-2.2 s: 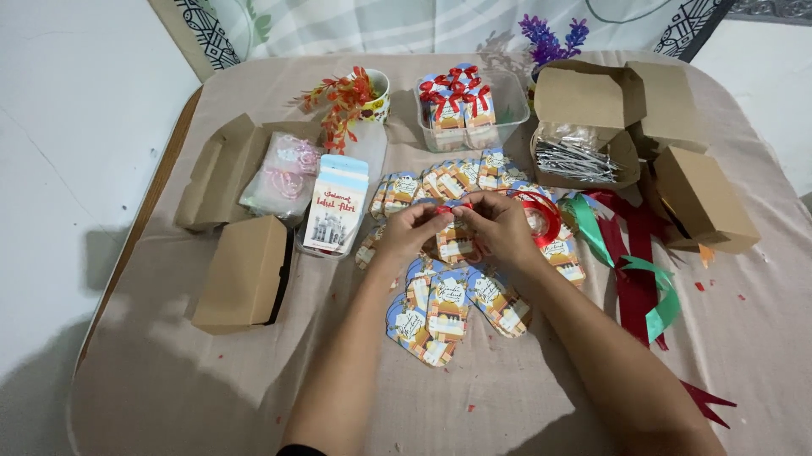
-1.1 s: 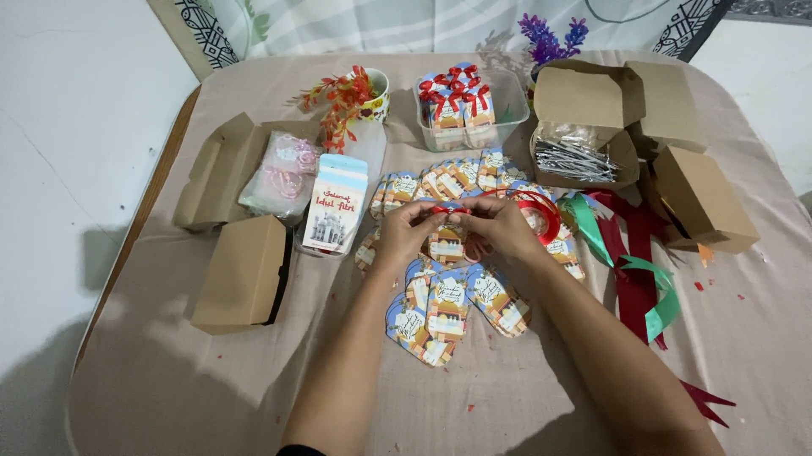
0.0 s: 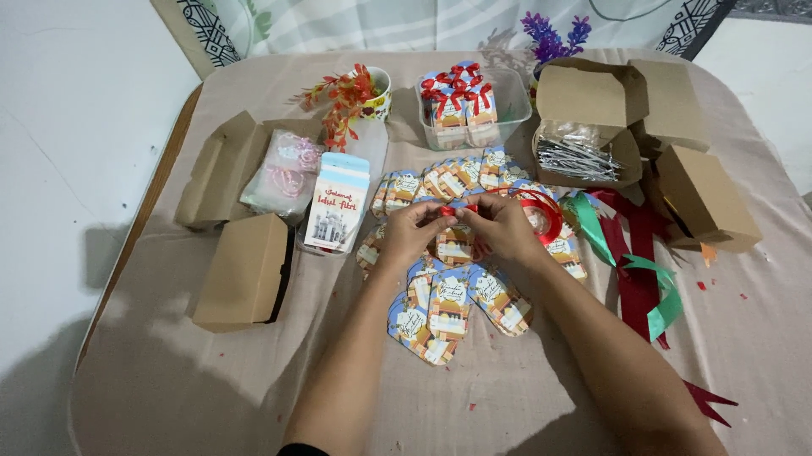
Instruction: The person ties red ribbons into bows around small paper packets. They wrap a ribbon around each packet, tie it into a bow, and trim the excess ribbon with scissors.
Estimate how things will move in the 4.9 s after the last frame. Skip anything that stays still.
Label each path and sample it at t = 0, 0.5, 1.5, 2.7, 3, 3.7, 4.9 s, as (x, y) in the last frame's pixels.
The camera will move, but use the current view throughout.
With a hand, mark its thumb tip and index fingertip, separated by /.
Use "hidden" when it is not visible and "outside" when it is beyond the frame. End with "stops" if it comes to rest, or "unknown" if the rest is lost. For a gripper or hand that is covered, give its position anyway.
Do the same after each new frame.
paper packet with red bow: (454, 233) (453, 231) (454, 232) (450, 223) (450, 224) (455, 227) (524, 93)
left hand: (457, 220)/(450, 211) (452, 215)/(444, 203) (456, 218)/(448, 207) (448, 211)/(443, 213) (446, 211)/(439, 212) (450, 215)/(446, 218) (462, 243)/(457, 227)
right hand: (454, 223)/(453, 217) (467, 198)/(460, 199) (453, 213)/(454, 211) (457, 219)/(465, 217) (449, 212)/(455, 201) (450, 209)/(454, 199) (557, 83)/(562, 86)

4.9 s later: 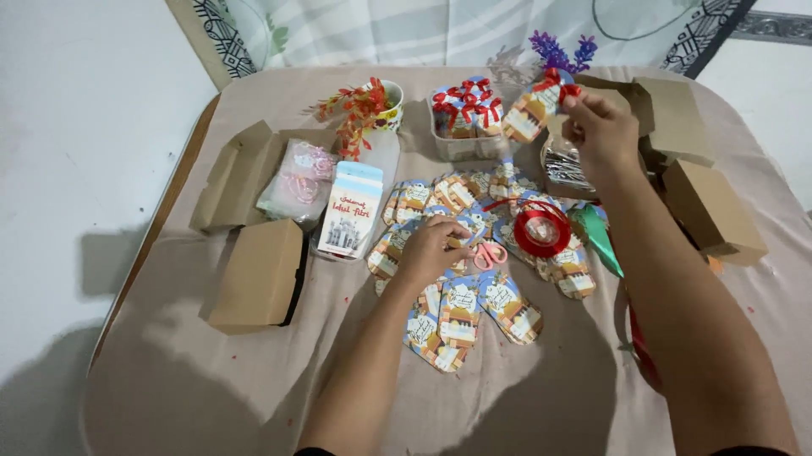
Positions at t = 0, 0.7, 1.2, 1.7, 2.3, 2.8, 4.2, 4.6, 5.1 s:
paper packet with red bow: (534, 108) (496, 119) stops
left hand: (471, 251)/(467, 236) (469, 253)/(468, 238) (468, 252)/(468, 239) (468, 252)/(469, 239) (468, 252)/(465, 239) (465, 246)/(466, 238) (436, 203)/(439, 202) (408, 191)/(419, 194) (471, 219)/(468, 202)
right hand: (566, 99)/(570, 102) (518, 107)/(518, 100) (519, 117)/(520, 108) (522, 111)/(519, 106) (502, 148)/(502, 142) (529, 205)/(531, 203) (495, 200)/(489, 190) (504, 194)/(502, 172) (490, 207)/(481, 187)

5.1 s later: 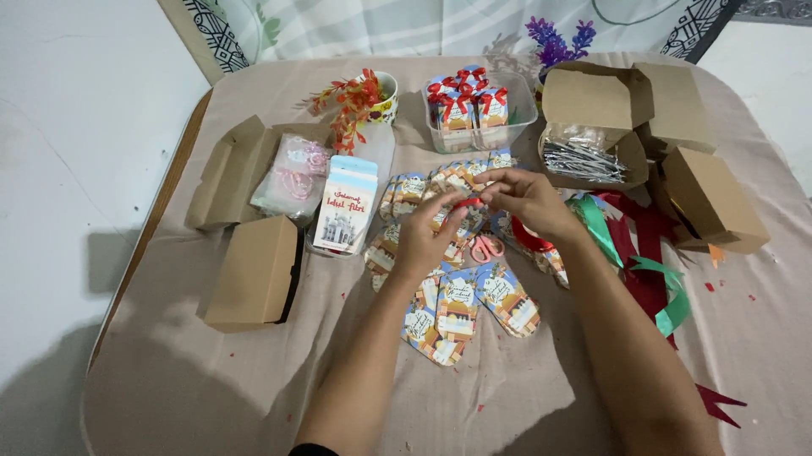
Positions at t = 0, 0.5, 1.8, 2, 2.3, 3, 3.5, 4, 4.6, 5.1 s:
spool of thin red ribbon: (532, 231) (533, 231) (537, 224) (536, 228) (543, 221) (541, 221) (538, 212) (540, 217) stops
left hand: (466, 211)/(463, 193) (454, 212)/(456, 210) (461, 222)/(461, 224) (458, 222)/(459, 224) (458, 222)/(460, 223) (455, 220)/(456, 220) (453, 214)/(456, 216) (451, 212)/(451, 217) (455, 216)/(455, 215) (458, 219)/(457, 219)
right hand: (486, 199)/(476, 178) (487, 200)/(477, 178) (467, 210)/(464, 191) (488, 210)/(487, 204) (474, 257)/(482, 249) (486, 248)/(491, 236) (500, 252)/(495, 237) (484, 254)/(476, 248) (476, 242)/(471, 240) (475, 239)/(470, 237)

